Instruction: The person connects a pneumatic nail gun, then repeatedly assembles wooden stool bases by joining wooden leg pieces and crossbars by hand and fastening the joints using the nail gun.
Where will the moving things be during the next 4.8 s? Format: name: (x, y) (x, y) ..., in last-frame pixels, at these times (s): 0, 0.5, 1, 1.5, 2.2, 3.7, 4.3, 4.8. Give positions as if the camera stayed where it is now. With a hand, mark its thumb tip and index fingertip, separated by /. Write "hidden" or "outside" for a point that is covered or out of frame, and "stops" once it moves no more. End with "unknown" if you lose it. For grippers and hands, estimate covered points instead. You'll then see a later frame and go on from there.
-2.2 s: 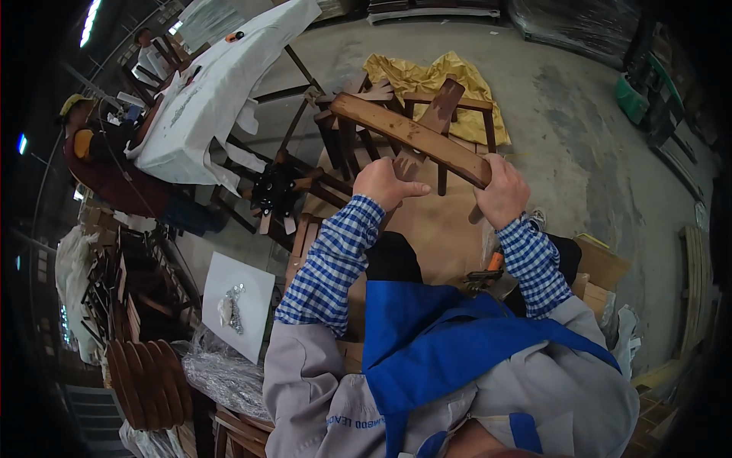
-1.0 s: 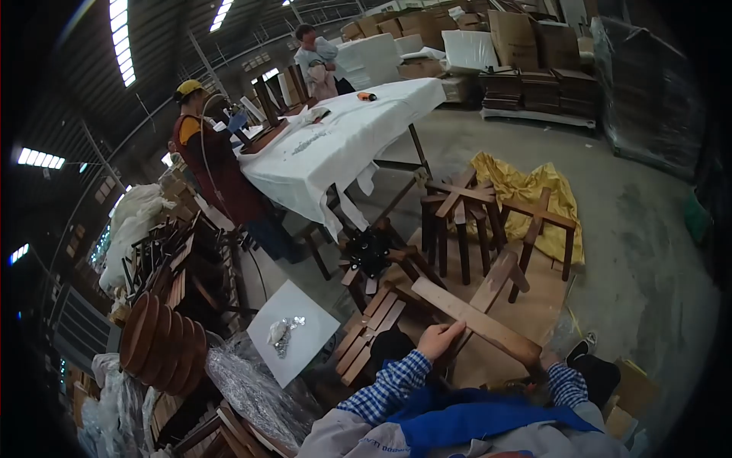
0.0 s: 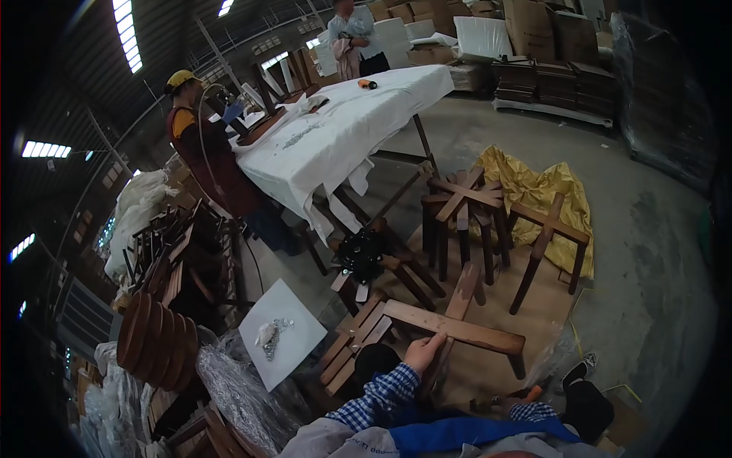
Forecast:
pneumatic nail gun: (489, 406) (489, 406) (474, 401) (504, 395) (501, 387) (522, 392) (523, 391) (522, 382)
cross-shaped wooden stool base: (450, 327) (447, 333) (459, 343) (475, 336) (494, 369) (503, 378) stops
left hand: (442, 333)/(443, 343) (444, 335)/(446, 345) (456, 340)/(457, 349) (465, 341)/(461, 349) (472, 396)/(461, 387) (479, 404)/(468, 393) stops
right hand: (511, 402)/(513, 396) (514, 404)/(517, 402) (479, 405)/(484, 400) (510, 413)/(510, 405) (508, 430)/(510, 387) (522, 427)/(529, 389) (521, 426)/(530, 388) (520, 413)/(525, 388)

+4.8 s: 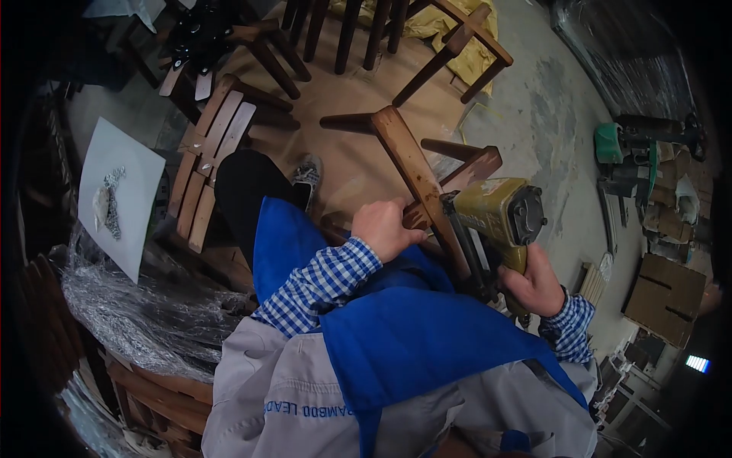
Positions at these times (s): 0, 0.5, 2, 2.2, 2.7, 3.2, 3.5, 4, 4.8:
pneumatic nail gun: (499, 223) (531, 227) (541, 222) (539, 220) (538, 221) (512, 206) (421, 180) (390, 209) hidden
cross-shaped wooden stool base: (430, 195) (433, 181) outside outside (489, 1) (468, 25) stops
notched wooden leg piece: (220, 174) (220, 174) (220, 174) (220, 174) (220, 174) (220, 174) (220, 174) (222, 172) (250, 222)
left hand: (421, 236)/(400, 217) (432, 215)/(406, 200) (582, 7)/outside outside (521, 13)/(507, 15) outside (172, 94)/(164, 99) (220, 231)/(201, 221) (244, 247)/(231, 237)
right hand: (501, 268)/(502, 232) (538, 274)/(542, 236) (553, 238)/(558, 220) (550, 238)/(556, 218) (548, 236)/(554, 217) (520, 216)/(523, 199) (422, 194)/(427, 177) (378, 221)/(379, 205) (254, 274)/(241, 260)

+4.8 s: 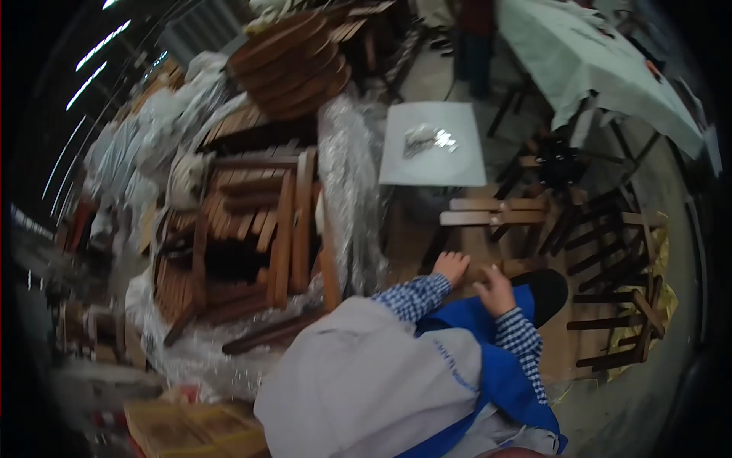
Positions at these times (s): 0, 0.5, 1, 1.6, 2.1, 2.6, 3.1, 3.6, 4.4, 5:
notched wooden leg piece: (486, 270) (470, 278) (473, 280) (472, 282) (488, 296) (488, 296) (505, 272) (566, 271) (652, 420) (609, 402)
U-shaped wooden leg piece: (303, 220) (303, 220) (298, 213) (296, 172) hidden (613, 375) hidden hidden (661, 412) (616, 390)
left hand: (460, 272)/(464, 260) (437, 260)/(433, 247) (303, 242)/(291, 237) (294, 195)/(276, 191) (672, 181)/(598, 75) (596, 351)/(612, 323) (485, 287)/(497, 261) (547, 287)/(542, 266) (631, 423)/(644, 407) (603, 409)/(601, 405)
right hand: (474, 286)/(477, 273) (459, 268)/(457, 269) (462, 269)/(458, 270) (465, 272)/(462, 273) (512, 290)/(522, 275) (625, 402)/(641, 390) outside outside (604, 457)/outside (576, 441)/(591, 440)

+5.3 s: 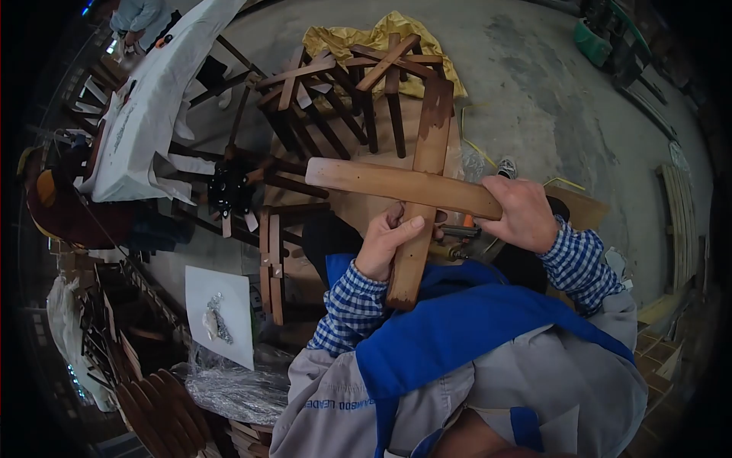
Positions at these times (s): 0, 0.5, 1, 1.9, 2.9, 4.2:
pneumatic nail gun: (455, 243) (455, 243) (420, 254) (440, 190) (425, 206) (445, 204)
notched wooden leg piece: (423, 192) (369, 194) (354, 172) (379, 179) (421, 196) (425, 198)
U-shaped wooden leg piece: (409, 187) (385, 194) (368, 174) (364, 181) (395, 197) (401, 200)
left hand: (419, 208)/(432, 204) (372, 198)/(387, 208) (358, 175)/(369, 186) (386, 196)/(385, 194) (407, 229)/(405, 224) (407, 231)/(404, 226)
right hand: (483, 222)/(487, 189) (483, 196)/(484, 198) (428, 246)/(431, 241) (445, 223)/(442, 196) (430, 228)/(418, 206) (445, 232)/(440, 207)

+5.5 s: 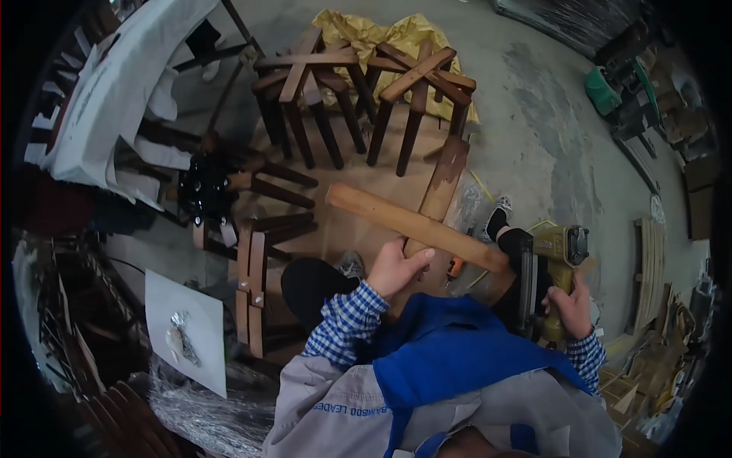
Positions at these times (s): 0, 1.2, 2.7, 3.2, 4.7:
pneumatic nail gun: (551, 266) (509, 224) hidden (437, 306) (437, 306)
notched wooden leg piece: (432, 218) (425, 55) hidden (426, 67) (426, 67)
U-shaped wooden leg piece: (417, 227) (457, 46) hidden (437, 73) (437, 73)
U-shaped wooden leg piece: hidden hidden outside outside (536, 215)
notched wooden leg piece: (256, 292) (256, 292) (256, 292) (256, 292) (285, 294)
left hand: (432, 251)/(428, 246) (451, 46)/(449, 50) outside outside (285, 334)/(271, 331)
right hand: (553, 288)/(559, 265) (515, 239)/(512, 225) (408, 279)/(407, 269) (403, 280)/(395, 265) (557, 321)/(563, 290)

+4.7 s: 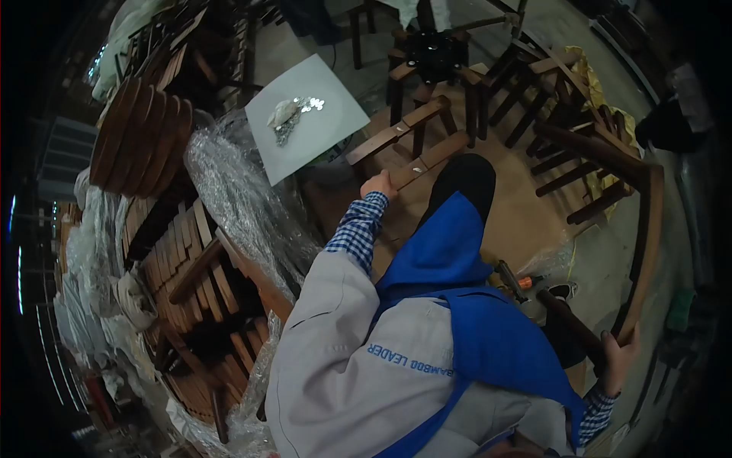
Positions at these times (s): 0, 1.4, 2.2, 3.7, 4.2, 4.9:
pneumatic nail gun: (506, 281) (506, 281) (506, 281) (547, 310) (559, 285) (601, 277)
U-shaped wooden leg piece: (646, 246) (605, 250) (566, 196) (582, 204) (560, 168) (559, 213)
notched wooden leg piece: (419, 167) (588, 246) (558, 188) (561, 194) (547, 177) (565, 235)
left hand: (393, 188)/(385, 175) (590, 260)/(567, 234) (571, 204)/(563, 209) (578, 227)/(573, 226) (567, 196)/(559, 196) (557, 253)/(551, 247)
right hand: (609, 333)/(621, 319) (608, 284)/(605, 268) (543, 289)/(545, 289) (550, 282)/(550, 282) (565, 308)/(562, 291) (603, 303)/(605, 271)

